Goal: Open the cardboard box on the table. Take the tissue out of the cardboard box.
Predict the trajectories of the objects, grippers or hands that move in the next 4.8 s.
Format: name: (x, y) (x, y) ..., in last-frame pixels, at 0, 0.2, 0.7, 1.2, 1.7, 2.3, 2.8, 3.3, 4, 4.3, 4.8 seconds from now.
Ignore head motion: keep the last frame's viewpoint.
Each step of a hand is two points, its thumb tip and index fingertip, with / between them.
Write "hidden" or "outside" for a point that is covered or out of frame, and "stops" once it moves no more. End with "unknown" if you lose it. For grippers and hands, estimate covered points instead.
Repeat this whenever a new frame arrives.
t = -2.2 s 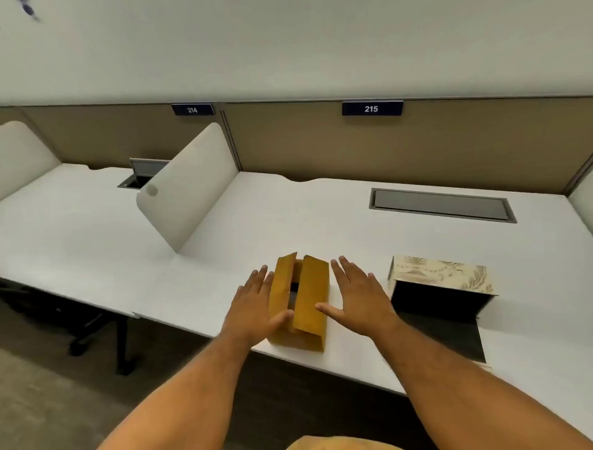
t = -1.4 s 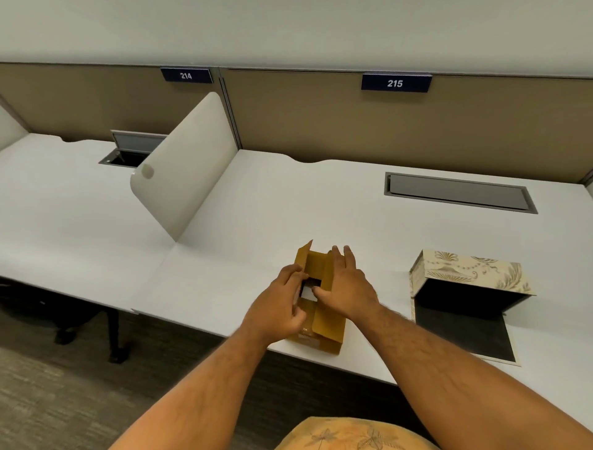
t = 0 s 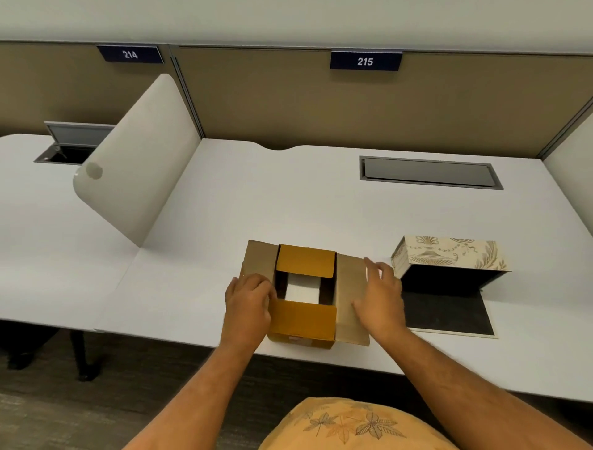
white tissue stack: (303, 290) (303, 290) (303, 290) (303, 290) (306, 291) (304, 292) (304, 293) (303, 292) (302, 289) (301, 288) (302, 272)
left hand: (259, 301)/(276, 298) (258, 312)/(280, 316) (290, 335)/(293, 323) (311, 310)/(297, 280) (315, 281)/(288, 274) (307, 285)/(294, 285) (304, 283)/(294, 285) (304, 281)/(290, 282) (303, 279)/(292, 275) (304, 277)/(295, 271) (305, 262)/(294, 245)
right hand: (358, 299)/(365, 262) (339, 305)/(332, 301) (329, 306)/(316, 282) (321, 281)/(320, 241) (313, 273)/(328, 267) (313, 274)/(306, 292) (311, 271)/(306, 291) (309, 268)/(301, 287) (303, 269)/(306, 281) (303, 266)/(306, 274) (305, 251)/(315, 250)

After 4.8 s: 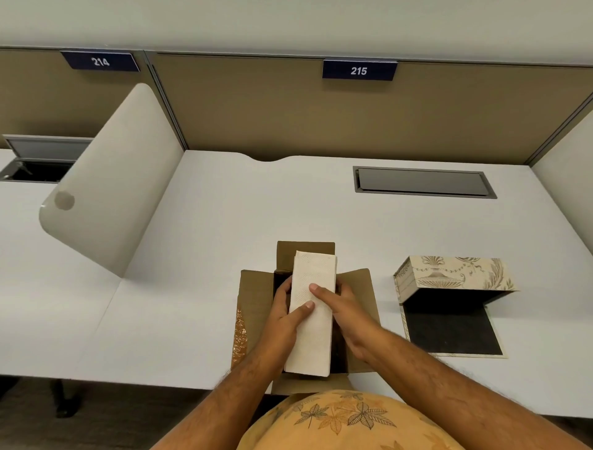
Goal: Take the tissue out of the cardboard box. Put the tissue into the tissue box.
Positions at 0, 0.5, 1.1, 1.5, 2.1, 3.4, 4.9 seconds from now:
white tissue stack: (311, 313) (315, 308) (316, 291) (357, 292) (471, 319) (468, 312) (479, 315)
cream patterned tissue box: (453, 291) (453, 291) (453, 291) (453, 291) (453, 291) (453, 291) (457, 277)
left hand: (312, 300)/(297, 278) (317, 298)/(298, 280) (292, 314)/(286, 294) (328, 284)/(319, 269) (425, 318)/(410, 290) (424, 309)/(408, 302) (412, 274)/(411, 270)
right hand: (311, 285)/(320, 280) (307, 272)/(315, 262) (349, 261)/(358, 244) (398, 289)/(399, 273) (503, 329)/(496, 306) (488, 311)/(487, 304) (511, 278)/(513, 278)

